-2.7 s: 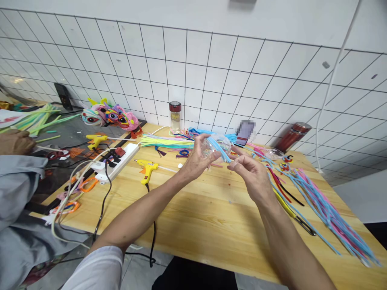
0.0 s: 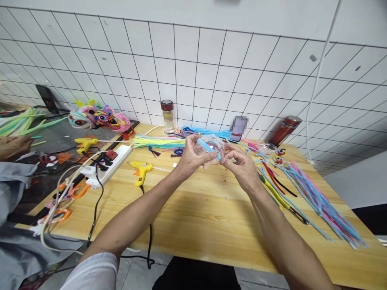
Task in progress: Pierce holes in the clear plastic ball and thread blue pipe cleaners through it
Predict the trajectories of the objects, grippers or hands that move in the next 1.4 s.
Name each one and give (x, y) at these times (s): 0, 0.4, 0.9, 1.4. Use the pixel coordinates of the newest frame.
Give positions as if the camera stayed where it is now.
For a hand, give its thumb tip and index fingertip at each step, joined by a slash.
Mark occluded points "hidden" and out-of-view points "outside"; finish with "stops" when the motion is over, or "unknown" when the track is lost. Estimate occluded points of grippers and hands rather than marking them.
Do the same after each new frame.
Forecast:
left hand: (216, 153)/(200, 138) (214, 150)/(198, 138) (209, 143)/(200, 138) (209, 142)/(208, 136)

